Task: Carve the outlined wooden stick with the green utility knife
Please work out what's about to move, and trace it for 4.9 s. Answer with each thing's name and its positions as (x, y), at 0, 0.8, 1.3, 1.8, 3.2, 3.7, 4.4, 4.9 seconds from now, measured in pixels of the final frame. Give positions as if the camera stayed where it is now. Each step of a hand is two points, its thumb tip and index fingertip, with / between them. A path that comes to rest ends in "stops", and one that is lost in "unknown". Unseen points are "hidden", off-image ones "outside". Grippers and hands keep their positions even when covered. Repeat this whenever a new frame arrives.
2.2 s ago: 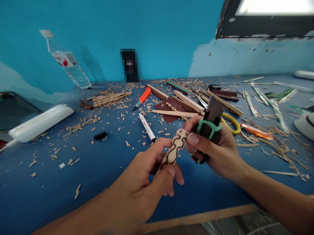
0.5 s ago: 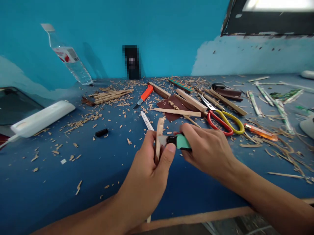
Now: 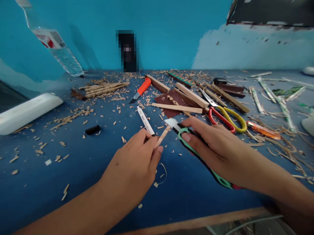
wooden stick with black outline: (158, 143) (154, 157) (153, 158) (157, 152) (147, 161) (140, 164) (142, 169) (144, 158)
green and black utility knife: (204, 155) (186, 155) (175, 152) (195, 193) (193, 154) (199, 148) (171, 168) (165, 151)
left hand: (162, 144)/(162, 150) (157, 160)/(155, 162) (158, 159)/(153, 162) (157, 157)/(153, 165) (155, 154)/(154, 140) (147, 143)/(153, 151) (185, 180)/(172, 171) (160, 155)/(158, 171)
right hand: (184, 137)/(180, 133) (175, 155)/(176, 154) (177, 161)/(178, 161) (170, 161)/(173, 160) (182, 130)/(171, 122) (203, 152)/(178, 144) (164, 175)/(162, 170) (158, 155)/(160, 152)

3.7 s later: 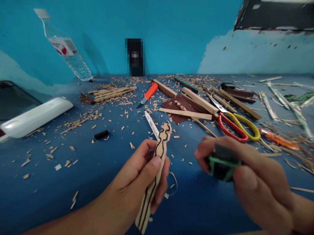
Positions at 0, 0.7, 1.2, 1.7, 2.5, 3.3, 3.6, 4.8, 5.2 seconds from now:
wooden stick with black outline: (155, 175) (160, 182) (158, 169) (156, 167) (167, 177) (162, 178) (160, 181) (161, 160) (162, 160)
green and black utility knife: (223, 163) (190, 182) (179, 161) (174, 155) (205, 161) (213, 151) (196, 166) (183, 156) (181, 154)
left hand: (161, 152)/(166, 160) (214, 202)/(191, 186) (178, 167)/(172, 183) (175, 157)/(165, 170) (182, 185)/(183, 176) (175, 192)/(177, 179) (178, 197)/(180, 176) (162, 162)/(162, 166) (163, 160)/(163, 167)
right hand: (229, 169)/(197, 156) (183, 191)/(178, 182) (173, 166)/(173, 161) (171, 157)/(170, 147) (173, 166)/(176, 167) (183, 149)/(183, 151) (181, 160)/(181, 163) (185, 160)/(182, 160) (181, 162)/(183, 164)

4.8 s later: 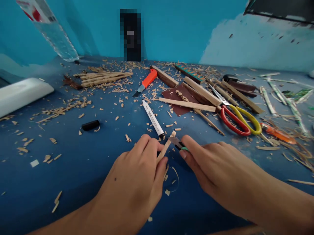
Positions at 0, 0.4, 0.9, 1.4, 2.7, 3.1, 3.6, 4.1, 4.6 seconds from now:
wooden stick with black outline: (161, 155) (162, 154) (163, 154) (164, 152) (162, 152) (154, 160) (158, 158) (154, 154) (152, 154)
green and black utility knife: (185, 150) (183, 148) (213, 188) (246, 148) (223, 141) (193, 165) (188, 163) (181, 159) (177, 157)
left hand: (162, 157)/(162, 161) (163, 155)/(163, 162) (165, 154)/(163, 166) (167, 155)/(167, 150) (168, 153)/(170, 148) (201, 192)/(169, 140) (191, 179)/(173, 155) (171, 159)/(167, 156) (172, 152)/(168, 162)
right hand: (187, 154)/(184, 154) (183, 156)/(184, 158) (180, 155)/(183, 155) (214, 88)/(208, 114) (207, 154)/(196, 130) (186, 177)/(181, 161) (180, 173)/(179, 164) (172, 163)/(174, 155) (171, 162)/(174, 149)

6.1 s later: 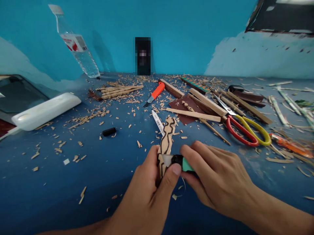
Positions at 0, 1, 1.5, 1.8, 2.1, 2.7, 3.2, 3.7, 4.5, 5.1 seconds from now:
wooden stick with black outline: (163, 159) (167, 163) (172, 174) (153, 152) (154, 160) (180, 159) (201, 135) (188, 133) (176, 133) (172, 130)
green and black utility knife: (187, 164) (203, 147) (196, 127) (198, 125) (201, 137) (227, 132) (197, 152) (187, 161) (178, 158) (169, 149)
left hand: (176, 165)/(173, 163) (174, 158)/(180, 169) (192, 169)/(183, 177) (185, 173)/(157, 157) (182, 187)/(163, 167) (171, 158)/(177, 180) (225, 208)/(201, 181) (224, 199)/(194, 169) (193, 163)/(183, 166) (196, 159)/(175, 161)
right hand: (181, 169)/(179, 153) (188, 164)/(191, 160) (192, 139)/(204, 146) (201, 137)/(194, 137) (201, 163)/(199, 154) (213, 137)/(213, 129) (205, 164)/(205, 165) (202, 164)/(195, 165) (197, 159)/(191, 158) (186, 156)/(183, 149)

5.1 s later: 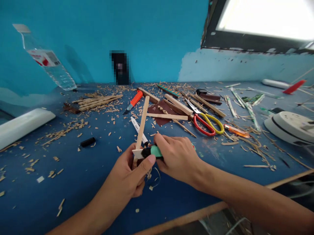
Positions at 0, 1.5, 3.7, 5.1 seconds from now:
wooden stick with black outline: (141, 133) hidden (117, 130) hidden
green and black utility knife: (156, 152) (158, 148) (162, 150) (179, 131)

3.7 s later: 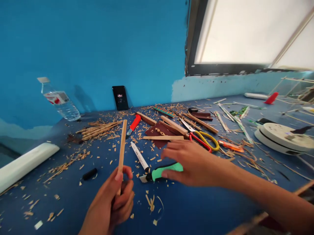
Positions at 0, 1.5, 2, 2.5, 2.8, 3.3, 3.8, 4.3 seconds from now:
wooden stick with black outline: (121, 160) hidden hidden hidden (122, 161) (123, 164) (125, 166) (126, 167)
green and black utility knife: (166, 171) (178, 148) (182, 144) (181, 147) (164, 141) (156, 198) (159, 196) (156, 191)
right hand: (164, 172)/(166, 160) (172, 145)/(171, 149) (181, 130)/(174, 139) (174, 136)/(175, 141) (159, 148)/(160, 143) (148, 200)/(143, 176) (149, 198)/(143, 175) (147, 195)/(142, 172)

